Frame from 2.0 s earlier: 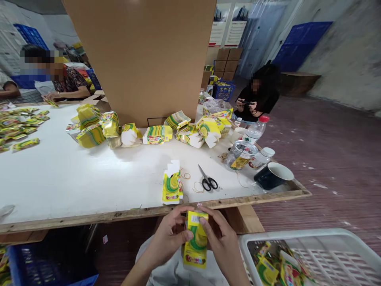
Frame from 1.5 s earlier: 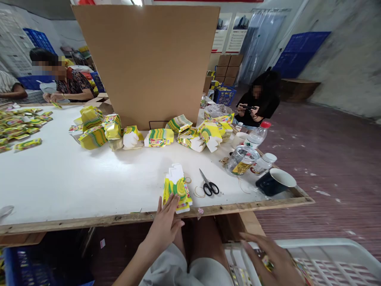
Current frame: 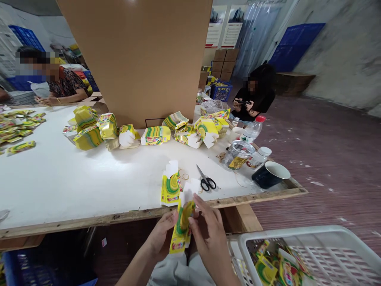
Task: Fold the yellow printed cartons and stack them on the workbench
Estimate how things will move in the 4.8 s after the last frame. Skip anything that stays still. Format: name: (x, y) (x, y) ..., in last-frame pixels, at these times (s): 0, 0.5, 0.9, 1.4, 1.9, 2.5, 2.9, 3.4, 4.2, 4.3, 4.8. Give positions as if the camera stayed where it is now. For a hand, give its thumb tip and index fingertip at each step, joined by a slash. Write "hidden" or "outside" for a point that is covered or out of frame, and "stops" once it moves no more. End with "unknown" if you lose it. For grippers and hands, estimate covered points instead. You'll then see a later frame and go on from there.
yellow printed carton: (183, 222) (184, 229) (188, 220) (191, 237) (190, 233) (193, 237) hidden hidden hidden hidden hidden
yellow printed carton: hidden hidden hidden hidden hidden (171, 185) (171, 184) (177, 191) (175, 209) (174, 210) (181, 215)
left hand: (178, 210)/(189, 210) (186, 219)/(194, 221) (186, 215)/(186, 208) (187, 230)/(185, 211) (189, 230)/(189, 210) (193, 232)/(192, 210) (182, 212)/(182, 194) (177, 219)/(183, 201) (170, 205)/(181, 201) (173, 205)/(181, 201) (179, 212)/(183, 203)
right hand: (194, 218)/(194, 201) (200, 212)/(199, 205) (194, 215)/(194, 216) (199, 219)/(195, 213) (207, 213)/(204, 205) (196, 216)/(194, 208) (255, 231)/(258, 221) (190, 193)/(190, 194) (182, 215)/(182, 209) (180, 216)/(181, 211) (187, 213)/(189, 203)

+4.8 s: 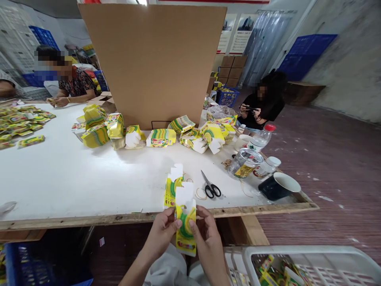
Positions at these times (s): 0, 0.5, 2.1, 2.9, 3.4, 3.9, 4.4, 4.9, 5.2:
yellow printed carton: (186, 222) (192, 244) hidden hidden hidden hidden hidden hidden hidden
yellow printed carton: (174, 188) (174, 188) (177, 189) (186, 223) (192, 225) (194, 239) (194, 249) (191, 242) (192, 240)
left hand: (184, 219)/(187, 209) (190, 237)/(188, 220) (181, 217)/(182, 197) (182, 216)/(190, 208) (191, 221)/(194, 215) (190, 233)/(188, 219) (192, 241)/(189, 208) (191, 235)/(193, 215) (193, 235)/(194, 214)
right hand: (191, 220)/(193, 210) (200, 222)/(195, 221) (253, 250)/(246, 237) (195, 230)/(194, 224) (197, 233)/(196, 237) (200, 228)/(197, 213) (201, 225)/(198, 226) (197, 232)/(195, 213) (199, 227)/(196, 211)

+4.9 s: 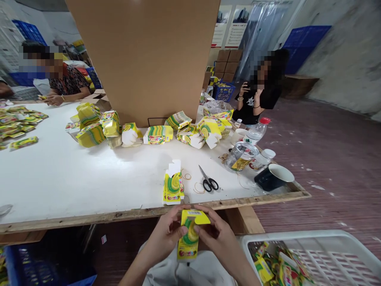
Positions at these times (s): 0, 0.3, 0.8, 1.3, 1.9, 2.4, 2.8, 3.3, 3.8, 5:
yellow printed carton: hidden hidden (173, 183) (173, 183) (177, 183) (178, 209) (179, 209) (182, 215) (183, 229) hidden
left hand: (189, 228)/(190, 209) (191, 228)/(192, 207) (192, 229)/(192, 208) (178, 210)/(182, 194) (176, 209)/(180, 195) (173, 207)/(183, 199) (176, 204)/(182, 203) (180, 215)/(176, 195) (182, 222)/(184, 205) (179, 205)/(180, 188)
right hand: (195, 224)/(193, 206) (196, 220)/(193, 205) (197, 216)/(196, 207) (275, 245)/(276, 234) (186, 190)/(186, 192) (187, 213)/(185, 210) (184, 213)/(184, 216) (189, 212)/(188, 197) (201, 205)/(199, 200) (246, 232)/(247, 228)

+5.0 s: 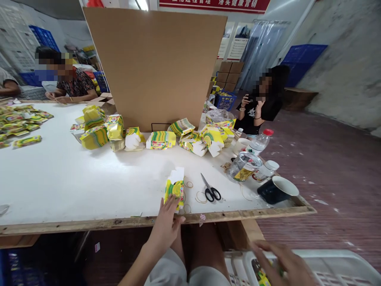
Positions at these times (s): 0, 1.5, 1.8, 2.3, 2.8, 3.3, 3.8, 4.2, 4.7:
stack of flat yellow cartons: (174, 191) (155, 191) (150, 196) (152, 198) (153, 198) (155, 210) (155, 206) (156, 203) (171, 192)
left hand: (182, 214)/(183, 196) (156, 196)/(155, 187) (153, 206)/(149, 193) (155, 207)/(150, 191) (159, 209)/(154, 193) (147, 207)/(156, 198) unknown
right hand: (252, 247)/(252, 243) (178, 206)/(181, 198) (179, 211)/(180, 207) (183, 210)/(186, 209) (186, 208)/(187, 210) (199, 193)/(199, 199) (207, 164)/(207, 175) (188, 172)/(190, 172) (181, 193)/(182, 193)

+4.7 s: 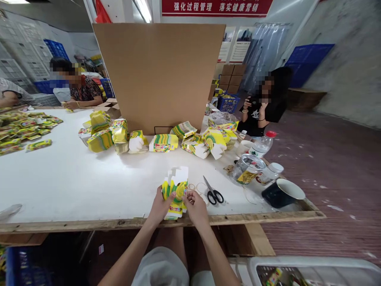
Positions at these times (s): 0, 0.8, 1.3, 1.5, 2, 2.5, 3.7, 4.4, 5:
stack of flat yellow cartons: (173, 195) (174, 197) (180, 192) stops
yellow printed carton: (181, 190) (184, 193) (186, 218) (184, 221) (191, 223) (196, 246) (194, 243) hidden hidden
left hand: (175, 191)/(169, 186) (171, 193)/(165, 183) (181, 215)/(186, 208) (179, 217)/(181, 209) (188, 222)/(181, 204) (192, 245)/(190, 216) (192, 237)/(191, 218) (180, 215)/(182, 206) (179, 219)/(182, 212)
right hand: (183, 196)/(184, 197) (187, 194)/(188, 196) (191, 215)/(189, 211) (188, 221)/(187, 213) (193, 224)/(195, 219) (204, 227)/(202, 228) (198, 233)/(198, 218) (280, 263)/(278, 254) (189, 200)/(190, 201)

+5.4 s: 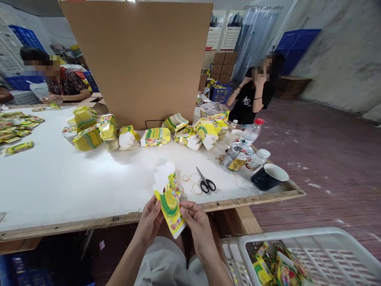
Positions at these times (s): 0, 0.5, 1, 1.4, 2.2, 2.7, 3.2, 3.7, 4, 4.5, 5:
yellow printed carton: (170, 207) (177, 214) (175, 219) (175, 221) (178, 213) (183, 228) (179, 225) (190, 233) hidden hidden hidden
yellow printed carton: hidden hidden hidden hidden hidden hidden hidden (167, 184) (168, 184) (171, 187) (172, 200)
left hand: (159, 199)/(165, 191) (175, 214)/(181, 203) (169, 213)/(178, 212) (171, 215)/(180, 216) (173, 212)/(166, 190) (179, 227)/(175, 195) (177, 219)/(179, 200) (190, 229)/(191, 208) (174, 208)/(175, 189) (173, 212)/(176, 194) (163, 194)/(175, 191)
right hand: (182, 204)/(181, 202) (180, 215)/(181, 211) (188, 209)/(185, 196) (186, 207)/(180, 198) (187, 211)/(188, 196) (193, 209)/(190, 202) (184, 210)/(181, 198) (196, 214)/(192, 209) unknown

